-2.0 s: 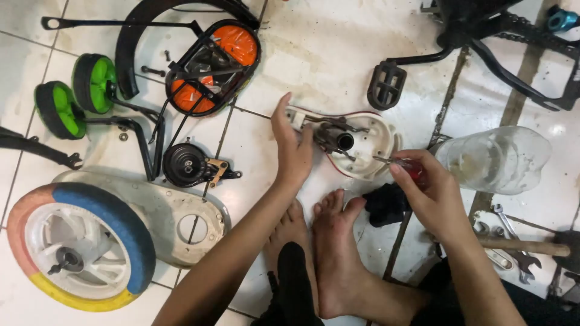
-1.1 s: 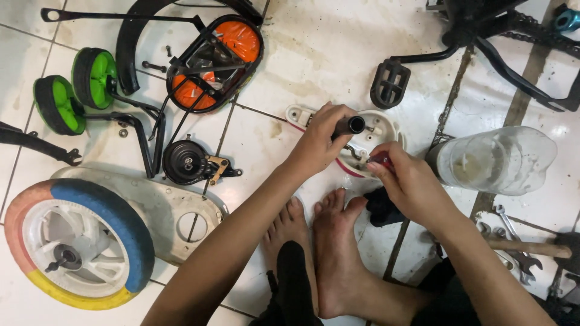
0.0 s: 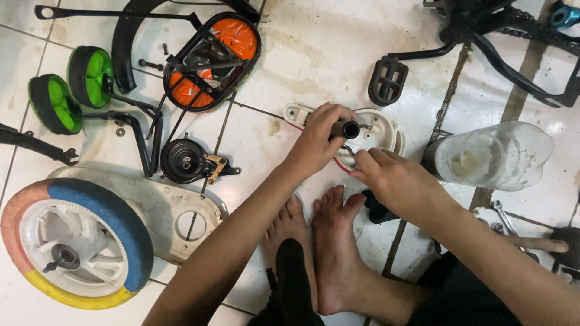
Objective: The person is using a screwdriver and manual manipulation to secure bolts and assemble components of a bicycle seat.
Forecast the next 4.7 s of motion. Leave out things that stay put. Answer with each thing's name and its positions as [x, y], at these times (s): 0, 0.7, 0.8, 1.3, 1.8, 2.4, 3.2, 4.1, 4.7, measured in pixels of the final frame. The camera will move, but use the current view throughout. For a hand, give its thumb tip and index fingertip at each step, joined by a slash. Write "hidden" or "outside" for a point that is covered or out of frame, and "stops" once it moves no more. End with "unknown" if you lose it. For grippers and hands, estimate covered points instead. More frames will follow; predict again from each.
red-handled stubby screwdriver: hidden hidden hidden hidden [365, 164] [370, 163] hidden [372, 162] [378, 158]
left hand: [350, 130]/[350, 124] [340, 176]/[332, 172] [345, 179]/[350, 165] [354, 177]/[354, 166] [357, 168]/[355, 170] [350, 174]/[327, 149] [324, 156]/[341, 116] [306, 149]/[314, 129] [302, 157]/[309, 131]
right hand: [354, 173]/[363, 164] [348, 177]/[366, 176] [350, 177]/[369, 175] [352, 171]/[370, 169] [351, 170]/[377, 167] [374, 163]/[386, 155] [371, 176]/[379, 167] [368, 168]/[383, 181] [368, 162]/[381, 146]

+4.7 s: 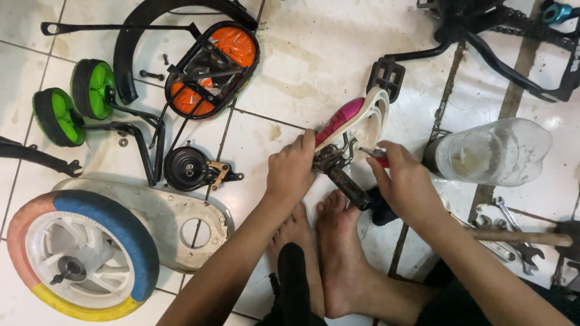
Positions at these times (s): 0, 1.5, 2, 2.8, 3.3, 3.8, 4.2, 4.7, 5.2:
pink and white bicycle seat with post: [349, 136] [347, 135] [348, 136] [344, 140] [343, 141] [344, 141] [342, 139] [339, 137] [322, 120]
red-handled stubby screwdriver: [377, 156] [376, 157] [371, 156] [393, 151] [387, 139] [384, 140] [394, 149] [388, 152] [371, 137]
black cloth rag: [382, 207] [382, 207] [382, 207] [382, 207] [382, 207] [382, 207] [382, 207] [382, 207] [417, 198]
left hand: [303, 159]/[308, 133] [305, 166]/[308, 137] [304, 163]/[310, 135] [308, 172]/[309, 137] [306, 173]/[311, 136] [308, 174]/[311, 135] [309, 173]/[311, 136] [310, 172]/[309, 139] [308, 161]/[290, 128]
right hand: [367, 160]/[379, 144] [384, 147]/[371, 163] [379, 146]/[365, 168] [382, 152]/[389, 144] [378, 143]/[385, 132] [374, 144]/[382, 133] [382, 150]/[391, 143] [379, 153]/[385, 145] [403, 221]/[398, 182]

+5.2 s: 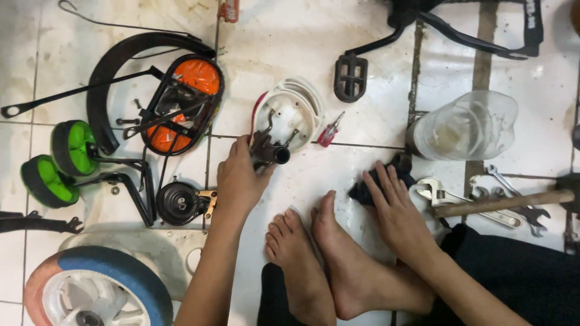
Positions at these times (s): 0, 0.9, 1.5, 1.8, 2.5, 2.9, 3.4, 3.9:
pink and white bicycle seat with post: [281, 125] [271, 139] [271, 139] [271, 139] [271, 139] [271, 139] [271, 139] [277, 137]
red-handled stubby screwdriver: [330, 131] [330, 131] [301, 184] [304, 179] [299, 177] [315, 181] [332, 165] [336, 170]
black cloth rag: [379, 184] [372, 182] [364, 155] [369, 145] [390, 218] [389, 166] [383, 167] [399, 176]
left hand: [273, 168]/[250, 140] [286, 183]/[250, 164] [299, 207]/[312, 191] [304, 201]/[317, 189] [301, 196]/[309, 182] [316, 202]/[326, 182] [331, 181]/[333, 158] [285, 174]/[244, 168]
right hand: [378, 208]/[364, 171] [366, 200]/[368, 158] [357, 167]/[354, 128] [342, 158]/[365, 117] [387, 248]/[376, 212] [370, 174]/[389, 137] [360, 182]/[380, 144] [514, 153]/[510, 149]

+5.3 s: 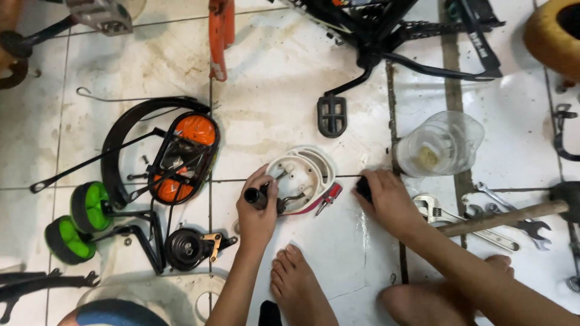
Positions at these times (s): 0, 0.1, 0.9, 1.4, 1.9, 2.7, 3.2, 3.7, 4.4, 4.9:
black cloth rag: [368, 187] [368, 189] [484, 131] [483, 126] [467, 102] [472, 118] [461, 119] [460, 118] [450, 107] [441, 113]
left hand: [273, 182]/[276, 179] [274, 182]/[277, 180] [278, 189]/[277, 182] [278, 189]/[279, 182] [278, 190]/[278, 183] [278, 190]/[278, 184] [274, 183]/[279, 182] [274, 183]/[278, 183] [303, 221]/[268, 173] [293, 220]/[265, 173]
right hand: [357, 196]/[363, 170] [354, 192]/[361, 179] [470, 82]/[460, 133] [469, 79]/[468, 129] [456, 115]/[485, 65] [490, 78]/[459, 120] [475, 81]/[459, 117] [476, 81]/[471, 119] [464, 68]/[440, 98] [454, 134]/[445, 89]

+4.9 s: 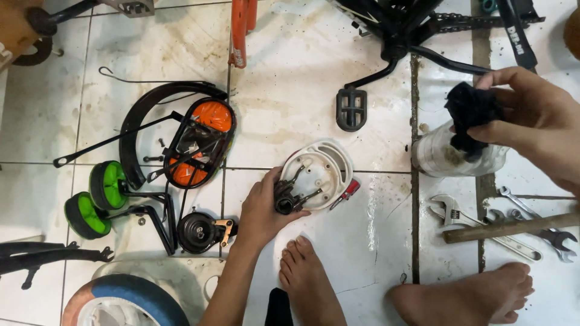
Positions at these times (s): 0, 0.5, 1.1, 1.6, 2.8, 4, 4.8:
pink and white bicycle seat with post: [308, 179] [310, 180] [312, 186] [316, 192] [324, 187] [326, 183] [336, 182]
black cloth rag: [471, 116] [438, 139] [337, 188] [343, 200] [345, 195] [353, 199] [368, 182]
left hand: [306, 217]/[281, 167] [301, 220]/[280, 176] [284, 224]/[289, 180] [275, 215]/[296, 180] [274, 184]/[300, 166] [282, 179]/[305, 162] [293, 183]/[298, 169]
right hand: [484, 140]/[478, 91] [436, 170]/[427, 110] [336, 203]/[332, 190] [349, 212]/[339, 204] [347, 217]/[336, 205] [351, 215]/[345, 206] [360, 202]/[351, 188]

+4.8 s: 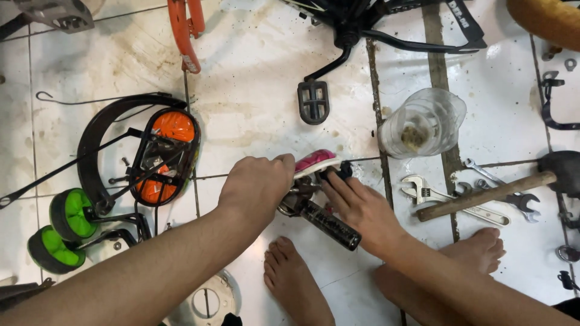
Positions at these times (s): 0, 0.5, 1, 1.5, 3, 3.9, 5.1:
pink and white bicycle seat with post: [305, 178] [315, 178] [321, 181] [310, 171] [308, 178] [302, 179] [264, 173]
black cloth rag: [337, 173] [346, 180] [346, 186] [342, 200] [337, 207] [332, 206] [315, 158]
left hand: [261, 185]/[266, 171] [269, 188]/[276, 167] [269, 181]/[288, 157] [261, 168]/[277, 151] [262, 197]/[278, 175] [257, 207]/[265, 179] [222, 209]/[223, 181]
right hand: [333, 195]/[321, 182] [343, 198]/[338, 196] [349, 210]/[340, 206] [336, 210]/[330, 199] [334, 221]/[331, 213] [337, 220]/[332, 210] [322, 184]/[312, 164]

